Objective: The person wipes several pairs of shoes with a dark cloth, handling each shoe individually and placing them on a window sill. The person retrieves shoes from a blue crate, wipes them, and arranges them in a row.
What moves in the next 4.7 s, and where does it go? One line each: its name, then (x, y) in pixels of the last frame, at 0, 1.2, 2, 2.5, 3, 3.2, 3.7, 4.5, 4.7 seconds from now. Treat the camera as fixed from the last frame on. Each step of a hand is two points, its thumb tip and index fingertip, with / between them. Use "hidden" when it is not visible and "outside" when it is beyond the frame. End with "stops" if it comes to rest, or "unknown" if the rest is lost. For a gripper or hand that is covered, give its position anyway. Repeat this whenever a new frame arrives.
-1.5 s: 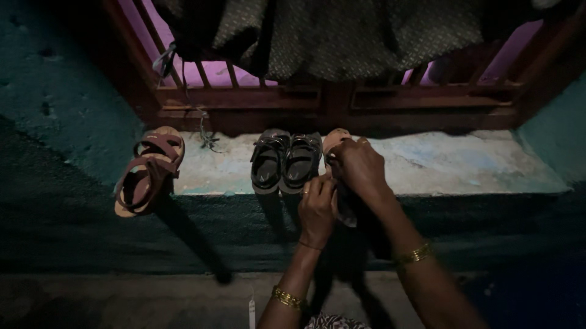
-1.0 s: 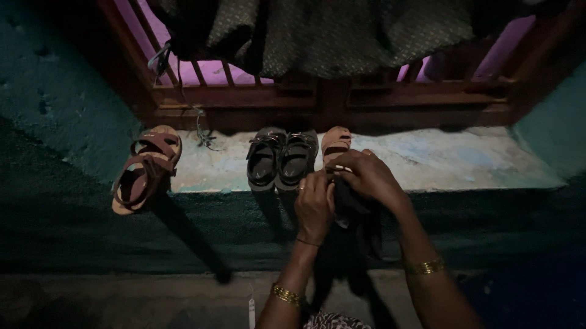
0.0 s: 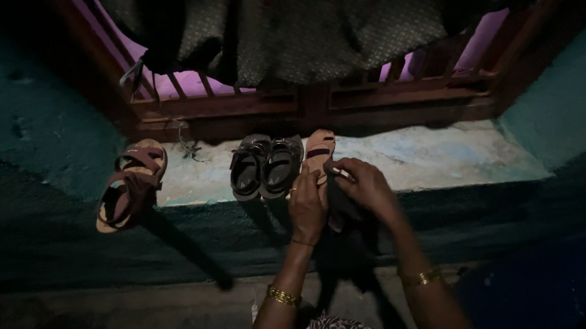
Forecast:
dark cloth: (346, 201) (352, 192) (349, 219) (400, 214) (412, 238) (403, 240) (402, 248) (423, 211) (434, 213)
small tan sandal: (319, 157) (332, 158) stops
left hand: (325, 182)/(316, 172) (324, 192)/(314, 170) (332, 214)/(329, 192) (414, 270)/(414, 238) (406, 217)/(405, 220) (408, 226)/(405, 222) (409, 216)/(414, 192) (361, 205)/(347, 177) (368, 212)/(369, 181)
right hand: (338, 180)/(334, 164) (357, 168)/(342, 158) (388, 173)/(378, 174) (421, 191)/(403, 179) (427, 190)/(413, 160) (423, 187)/(416, 170) (422, 218)/(410, 217) (512, 191)/(506, 160) (482, 206)/(506, 148)

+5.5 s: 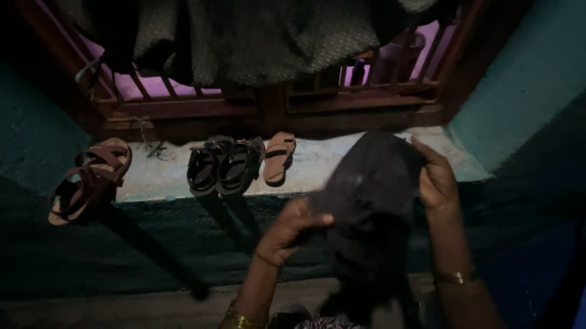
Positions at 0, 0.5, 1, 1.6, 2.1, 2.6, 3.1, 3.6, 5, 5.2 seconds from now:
dark cloth: (371, 201) (352, 160) (332, 207) (354, 234) (346, 245) (372, 225) (339, 213) (342, 189) (315, 160) (277, 156)
left hand: (327, 217)/(333, 208) (292, 191)/(301, 176) (302, 181)/(289, 158) (312, 195)/(303, 144) (317, 168)/(302, 153) (391, 243)/(350, 186) (303, 203)/(323, 196) (329, 196)/(311, 173) (299, 183)/(284, 164) (295, 194)/(288, 183)
right hand: (415, 139)/(393, 138) (434, 147)/(399, 142) (360, 203)/(367, 161) (389, 194)/(377, 184) (341, 242)/(341, 220) (344, 231)/(346, 205) (365, 177)/(369, 155) (349, 189)/(347, 168) (326, 181)/(324, 147) (295, 181)/(281, 149)

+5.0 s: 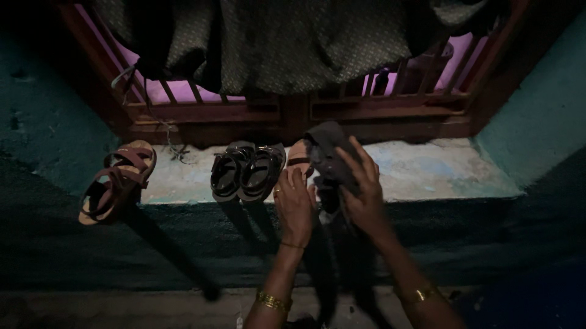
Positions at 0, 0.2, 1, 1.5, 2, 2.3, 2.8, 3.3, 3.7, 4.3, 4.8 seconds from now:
dark cloth: (330, 164) (291, 159) (330, 177) (305, 161) (320, 173) (324, 147) (313, 148) (308, 152) (311, 162) (359, 208) (345, 198)
small tan sandal: (299, 163) (298, 163) (295, 165) (304, 157) (311, 149) (300, 160) (305, 161) (310, 153) (314, 148) (297, 165) (310, 165)
left hand: (311, 187)/(296, 168) (306, 198)/(299, 186) (308, 190)/(285, 167) (313, 179)/(289, 157) (308, 186)/(292, 157) (308, 180)/(291, 160) (308, 178)/(290, 156) (310, 182)/(279, 155) (312, 186)/(278, 153) (311, 182)/(277, 161) (323, 195)/(315, 180)
right hand: (340, 186)/(340, 152) (307, 185)/(295, 153) (346, 166)/(331, 140) (311, 171)/(307, 144) (342, 189)/(331, 158) (345, 154)/(321, 120) (329, 165)/(312, 143) (334, 172)/(310, 142) (322, 190)/(305, 169) (361, 192)/(350, 183) (350, 187)/(345, 171)

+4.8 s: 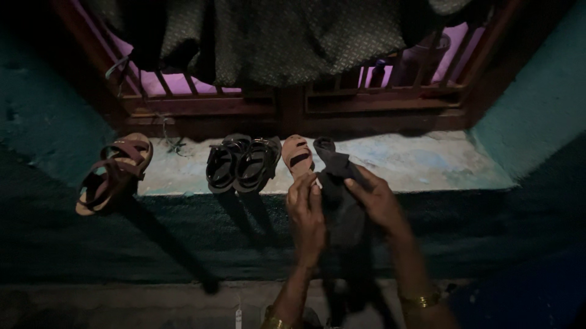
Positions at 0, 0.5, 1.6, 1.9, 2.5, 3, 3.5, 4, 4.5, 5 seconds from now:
dark cloth: (341, 192) (380, 219) outside outside outside outside outside outside outside (450, 322)
black slide sandal: hidden hidden outside outside outside outside outside outside (530, 308) (421, 277)
left hand: (319, 189)/(311, 174) (352, 212)/(349, 202) outside outside outside outside outside outside (545, 295)/(585, 290) (437, 328)/(417, 281)
right hand: (345, 181)/(341, 166) (411, 211)/(397, 196) outside outside outside outside outside outside outside outside/(444, 302)

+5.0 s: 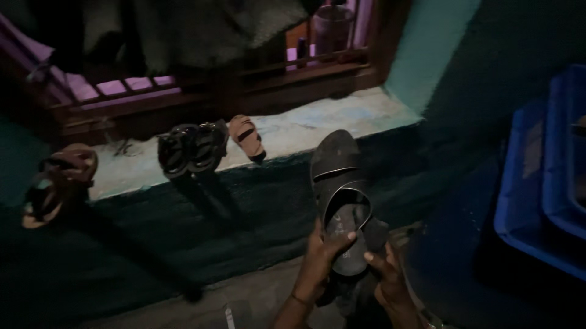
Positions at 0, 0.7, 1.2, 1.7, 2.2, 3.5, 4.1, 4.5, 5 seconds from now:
dark cloth: (374, 242) (316, 209) (320, 210) (308, 234) (268, 254) (203, 222) (198, 236) (205, 178) (207, 243)
black slide sandal: (341, 201) (297, 187) (306, 181) (284, 185) (251, 192) (242, 180) (241, 185) (240, 190) (227, 172)
left hand: (352, 231)/(340, 207) (280, 205)/(303, 197) (287, 206)/(308, 196) (263, 203)/(289, 195) (226, 204)/(256, 201) (233, 227)/(239, 216) (227, 224)/(234, 213) (223, 207)/(240, 219) (200, 197)/(223, 190)
right hand: (370, 253)/(370, 230) (312, 219)/(315, 197) (318, 231)/(308, 206) (306, 250)/(287, 224) (266, 259)/(248, 233) (216, 244)/(198, 221) (216, 251)/(192, 227) (223, 189)/(198, 163) (222, 255)/(201, 241)

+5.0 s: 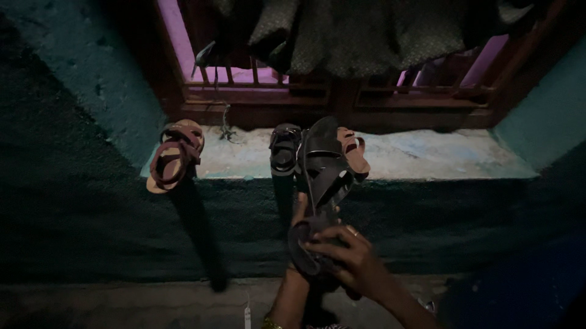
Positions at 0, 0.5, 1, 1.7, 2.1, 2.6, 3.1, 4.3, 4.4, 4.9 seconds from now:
dark cloth: (311, 247) (340, 159) (336, 211) (363, 173) (359, 214) (351, 160) (362, 160) (349, 148) (353, 138) (368, 141)
black slide sandal: (325, 178) (327, 185) (312, 174) (326, 179) (320, 173) (329, 180) (332, 180) (336, 188) (342, 185) (337, 189)
left hand: (299, 198)/(321, 196) (305, 199)/(322, 195) (286, 197)/(302, 190) (295, 198)/(320, 198) (296, 198)/(311, 186) (325, 211)/(318, 183) (326, 212)/(318, 182) (337, 219)/(321, 185) (336, 219)/(321, 184) (314, 212)/(325, 189)
right hand: (322, 262)/(308, 244) (353, 181)/(345, 156) (337, 217)/(342, 193) (356, 174)/(366, 151) (359, 190)/(362, 178) (362, 166)/(351, 134) (360, 171)/(361, 142) (346, 155)/(342, 126) (352, 142)/(351, 114) (366, 145)/(367, 107)

